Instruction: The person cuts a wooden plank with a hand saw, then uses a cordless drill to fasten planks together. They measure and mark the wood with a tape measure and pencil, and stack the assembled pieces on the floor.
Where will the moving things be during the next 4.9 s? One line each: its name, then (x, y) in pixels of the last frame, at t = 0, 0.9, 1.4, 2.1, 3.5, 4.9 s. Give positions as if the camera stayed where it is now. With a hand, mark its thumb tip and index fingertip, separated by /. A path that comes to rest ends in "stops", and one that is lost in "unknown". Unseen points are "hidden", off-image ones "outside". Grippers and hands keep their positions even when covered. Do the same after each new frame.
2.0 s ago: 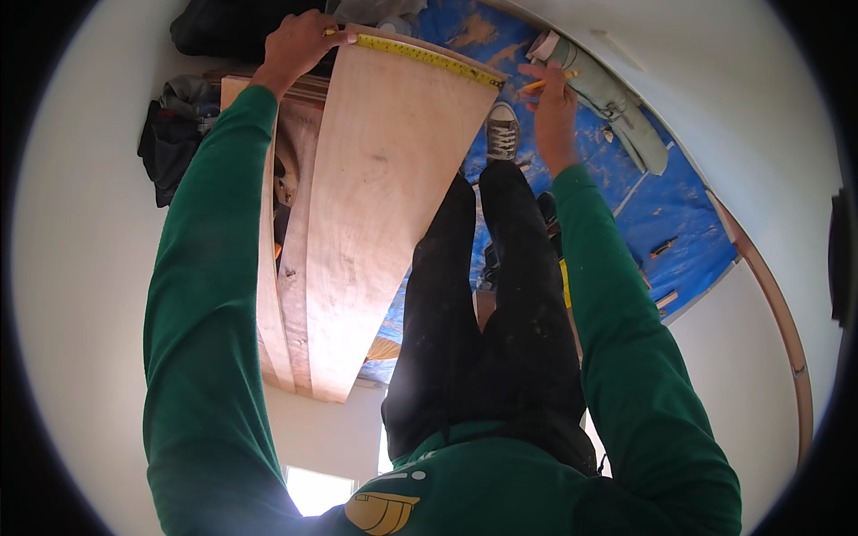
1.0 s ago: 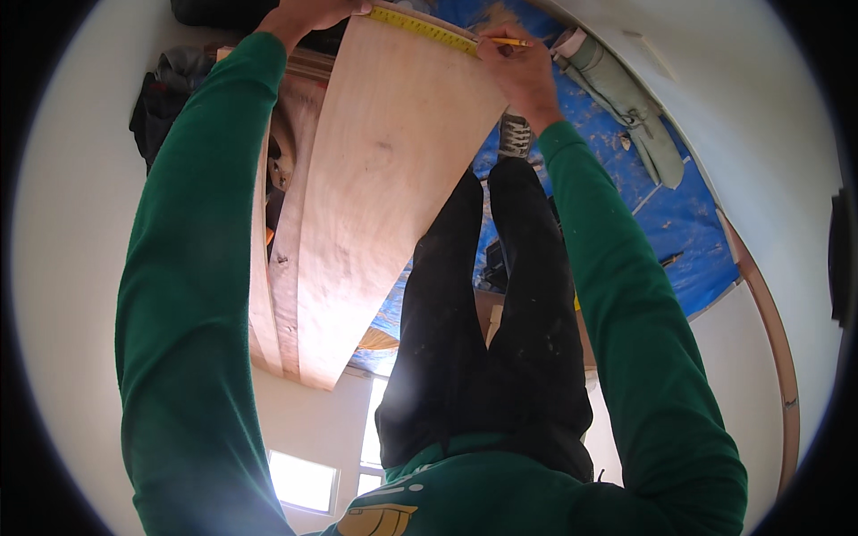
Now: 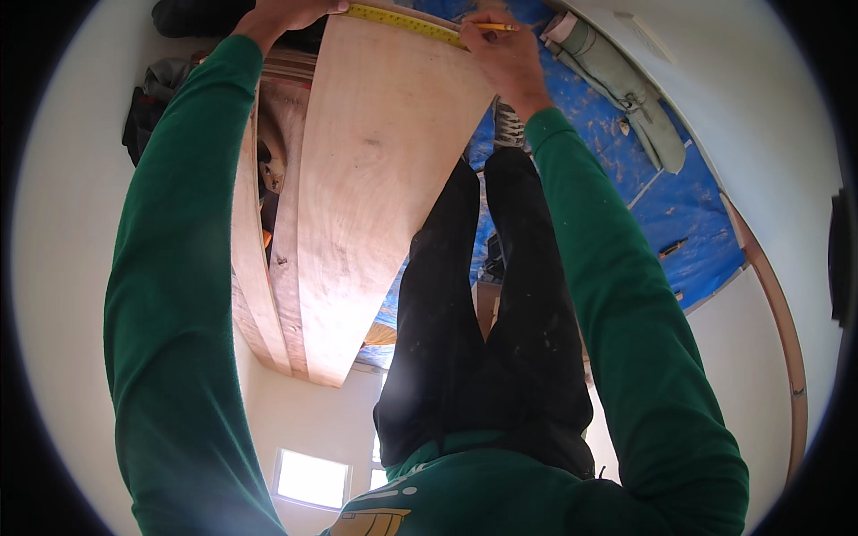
red tape measure with yellow blade: (351, 9) (351, 13) (418, 231) (487, 368) hidden (453, 410)
yellow pencil: (495, 27) (493, 23) (417, 52) (256, 164) hidden hidden
left hand: (343, 3)/(323, 1) (346, 3)/outside (409, 235)/(399, 238) (482, 371)/(498, 365) (424, 398)/(426, 391) (447, 404)/(446, 403)
right hand: (463, 30)/(464, 28) (468, 20)/(468, 20) (638, 179)/(636, 192) (288, 182)/(289, 179) (294, 362)/(297, 359) (335, 406)/(336, 402)

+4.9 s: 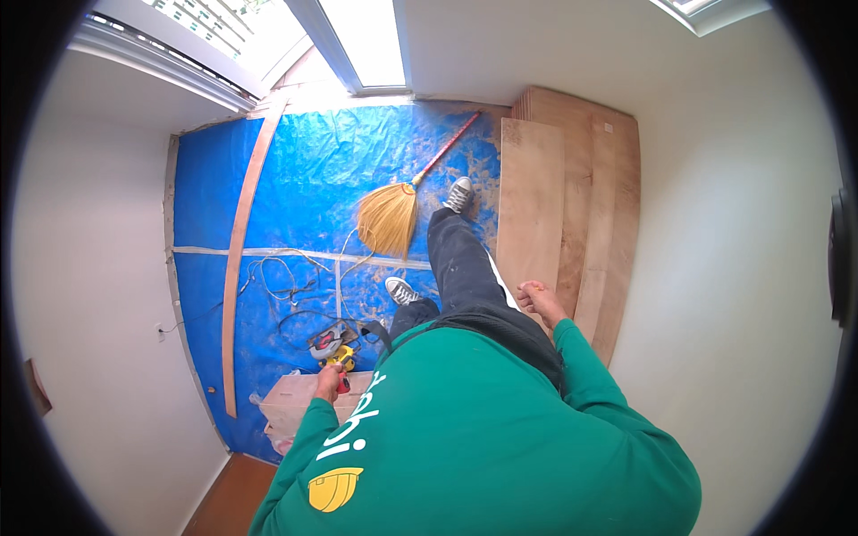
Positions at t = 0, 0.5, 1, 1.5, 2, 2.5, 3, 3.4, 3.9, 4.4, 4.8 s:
red tape measure with yellow blade: (341, 382) (371, 232) (462, 122) (520, 141) (499, 120) (503, 117) (502, 115) (495, 121) stops
yellow pencil: hidden hidden hidden (532, 162) (542, 153) (525, 130) (534, 128) (547, 141) (535, 132) stops
left hand: (342, 361)/(347, 364) (364, 234)/(366, 243) (452, 134)/(444, 139) (513, 156)/(508, 158) (492, 127)/(489, 129) stops
right hand: (522, 286)/(519, 289) (571, 164)/(560, 168) (566, 231)/(559, 230) (520, 157)/(520, 160) (535, 148)/(535, 147) (519, 128)/(521, 125) (531, 123)/(531, 121) (542, 136)/(541, 135) (531, 128)/(531, 128) stops

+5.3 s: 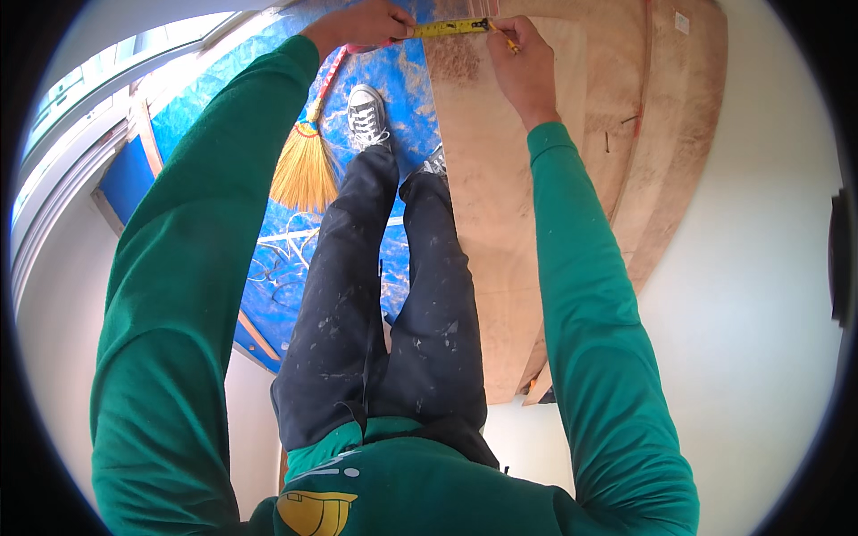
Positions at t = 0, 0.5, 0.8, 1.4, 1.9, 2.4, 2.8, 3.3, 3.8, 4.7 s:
red tape measure with yellow blade: (402, 33) (400, 32) (399, 32) (384, 87) (400, 324) (541, 267) (603, 237) (577, 251) stops
yellow pencil: (507, 39) (505, 44) (505, 42) (544, 162) (452, 333) hidden hidden hidden hidden hidden
left hand: (408, 32)/(409, 29) (404, 30)/(404, 29) (403, 32)/(403, 29) (378, 97)/(385, 93) (410, 319)/(406, 300) (495, 278)/(487, 260) (588, 219)/(592, 220) (475, 259)/(495, 245) (486, 368)/(489, 353) (521, 402)/(520, 393)
right hand: (496, 34)/(497, 27) (496, 38)/(497, 32) (497, 36)/(499, 29) (537, 146)/(537, 137) (444, 345)/(441, 345) (432, 354)/(434, 344) (247, 340)/(241, 335) (288, 329)/(282, 315) (290, 345)/(289, 335) (374, 408)/(372, 401)

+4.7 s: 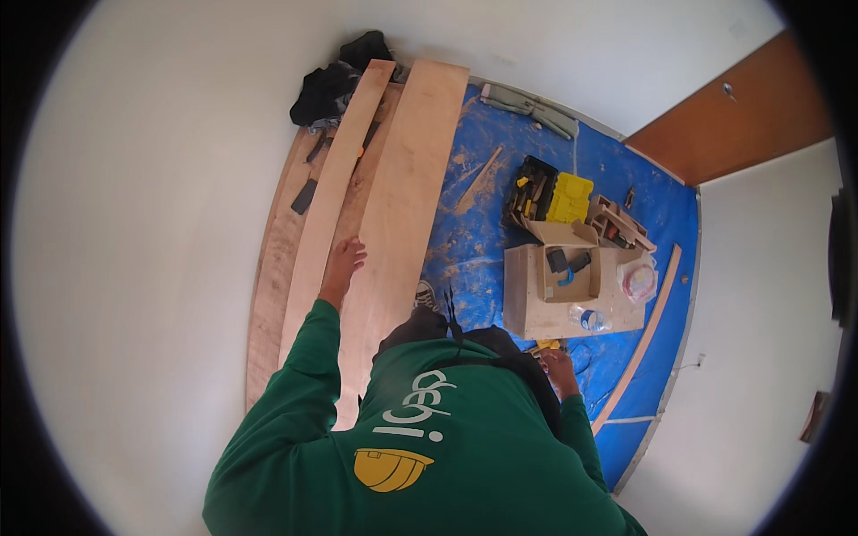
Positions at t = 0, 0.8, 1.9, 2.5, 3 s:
left hand: (357, 243)/(360, 239) (367, 315)/(367, 319) (474, 65)/(472, 70) (562, 103)/(560, 106) (609, 136)/(605, 138)
right hand: (543, 355)/(540, 355) (528, 271)/(527, 280) (498, 215)/(492, 216) (502, 250)/(497, 250) (479, 149)/(473, 151)

